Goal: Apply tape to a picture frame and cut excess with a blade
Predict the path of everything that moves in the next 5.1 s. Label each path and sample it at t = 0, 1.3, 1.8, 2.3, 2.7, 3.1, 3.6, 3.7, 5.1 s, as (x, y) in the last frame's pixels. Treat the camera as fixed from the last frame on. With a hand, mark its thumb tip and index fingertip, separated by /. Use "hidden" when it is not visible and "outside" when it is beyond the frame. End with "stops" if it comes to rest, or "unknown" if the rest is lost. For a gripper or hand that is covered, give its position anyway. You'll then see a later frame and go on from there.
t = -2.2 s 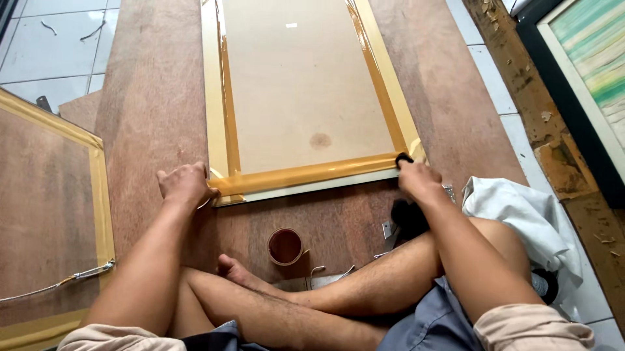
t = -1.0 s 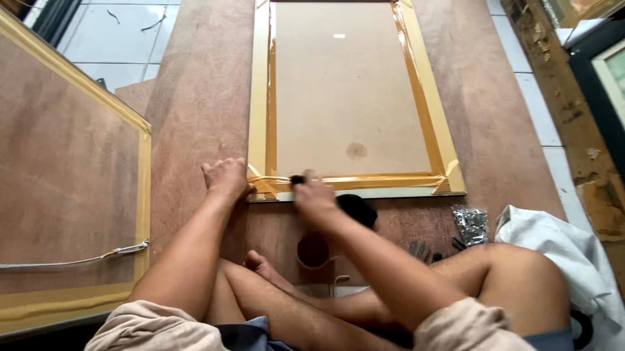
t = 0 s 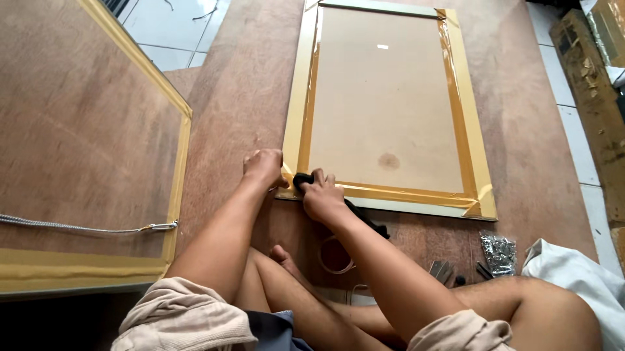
black cloth: (350, 211) (461, 207) (366, 224) (349, 227) (372, 210) stops
brown tape roll: (276, 182) (282, 175) (282, 174) (278, 176) (298, 182) (300, 179) (294, 177) (295, 177) (287, 172)
small metal blade: (432, 267) (432, 267) (432, 267) (432, 267) (432, 267) hidden hidden hidden (299, 181)
left hand: (288, 184)/(280, 167) (278, 175)/(278, 167) (276, 170)/(278, 166) (281, 176)/(280, 167) (305, 189)/(305, 170) (304, 189)/(305, 170) (302, 187)/(300, 167) (302, 187)/(300, 166) (291, 185)/(295, 166)
right hand: (308, 194)/(303, 192) (461, 219)/(457, 215) (310, 202)/(304, 202) (323, 190)/(323, 188) (396, 226)/(405, 224) (436, 269)/(444, 257) (431, 257)/(435, 251) (431, 258)/(436, 253) (302, 182)/(304, 177)

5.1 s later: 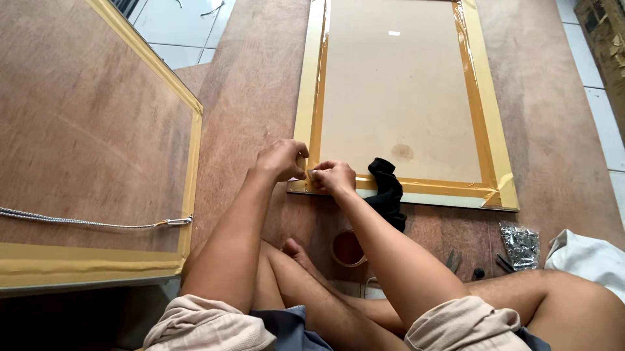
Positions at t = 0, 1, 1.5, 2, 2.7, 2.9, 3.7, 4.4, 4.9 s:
black cloth: (388, 195) (386, 191) (361, 207) (436, 258) (465, 266) stops
brown tape roll: (298, 164) (291, 140) (294, 150) (336, 174) hidden hidden (323, 228) stops
tan tape roll with pink core: (349, 249) (349, 249) (349, 249) (349, 249) (362, 250) (395, 247) (290, 196) stops
small metal blade: (311, 174) (330, 215) stops
left hand: (302, 177)/(306, 158) (297, 164)/(293, 147) (301, 175)/(297, 157) (334, 198)/(328, 182) (341, 249)/(356, 222) (376, 256)/(386, 224) (310, 180)/(293, 180) (310, 184)/(295, 174) (309, 184)/(295, 174)
right hand: (313, 174)/(315, 170) (383, 207)/(382, 181) (318, 187)/(309, 170) (431, 231)/(445, 229) (381, 248)/(384, 248) (406, 220)/(406, 225) (507, 189)/(509, 193) (499, 199)/(503, 198) (503, 200)/(507, 198)

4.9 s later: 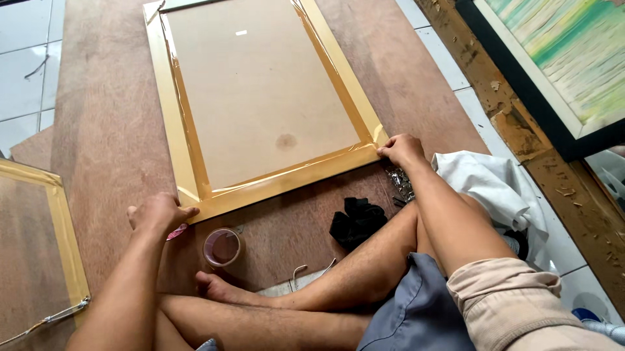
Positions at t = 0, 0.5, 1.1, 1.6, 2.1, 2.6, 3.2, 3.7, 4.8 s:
black cloth: (356, 222) (356, 222) (356, 222) (356, 222) (356, 222) (363, 181) (299, 201) (375, 153) (381, 167)
right hand: (379, 151)/(382, 148) (382, 156)/(392, 144) (378, 158)/(387, 144) (380, 155)/(388, 144) (360, 167)/(369, 159) (356, 168)/(349, 164) (279, 210)/(266, 195) (371, 167)/(363, 150) (375, 190)/(362, 165)

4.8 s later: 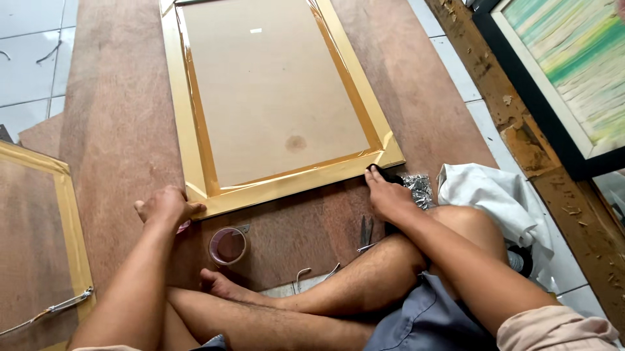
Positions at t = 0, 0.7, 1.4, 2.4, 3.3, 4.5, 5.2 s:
black cloth: (386, 175) (284, 200) (244, 212) (233, 215) (246, 207) (382, 179) (252, 236)
left hand: (203, 207)/(188, 205) (195, 204)/(180, 201) (185, 208)/(175, 200) (170, 199)/(178, 201) (182, 204)/(178, 202) (185, 214)/(177, 206) (175, 208)/(171, 201)
right hand: (379, 198)/(367, 172) (275, 214)/(257, 193) (239, 231)/(208, 219) (221, 226)/(198, 209) (237, 217)/(216, 195) (372, 181)/(368, 151) (226, 224)/(237, 213)

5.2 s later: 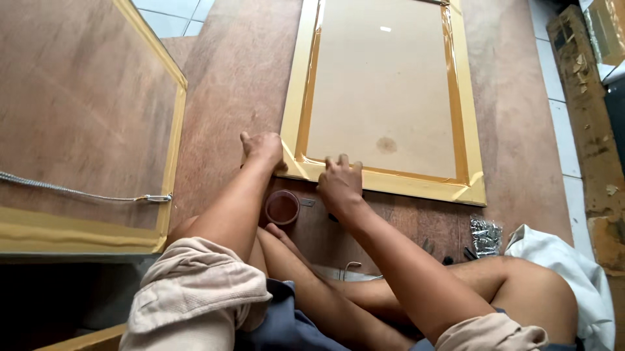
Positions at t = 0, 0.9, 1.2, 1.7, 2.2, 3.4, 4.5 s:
picture frame with taped backing: (385, 90) (385, 90) (385, 90) (385, 90) (385, 90) (385, 90) (366, 73)
black cloth: (335, 211) (345, 198) stops
brown tape roll: (282, 208) (282, 208) (282, 208) (282, 208) (282, 208) (333, 246) (342, 230)
tan tape roll with pink core: hidden (246, 164) (244, 163) (243, 164) (240, 166) (249, 211) (249, 211)
small metal blade: (307, 202) (299, 186) (296, 180) (299, 164) (293, 164) (369, 253) (369, 253)
left hand: (278, 157)/(274, 150) (283, 167)/(270, 146) (283, 167)/(269, 145) (283, 166)/(271, 146) (272, 149)/(270, 147) (356, 244)/(356, 231) (326, 142)/(321, 137)
right hand: (314, 190)/(324, 185) (308, 203)/(308, 199) (291, 178)/(294, 187) (290, 169)/(295, 177) (289, 167)/(292, 175) (411, 206)/(410, 208) (500, 161)/(479, 166)

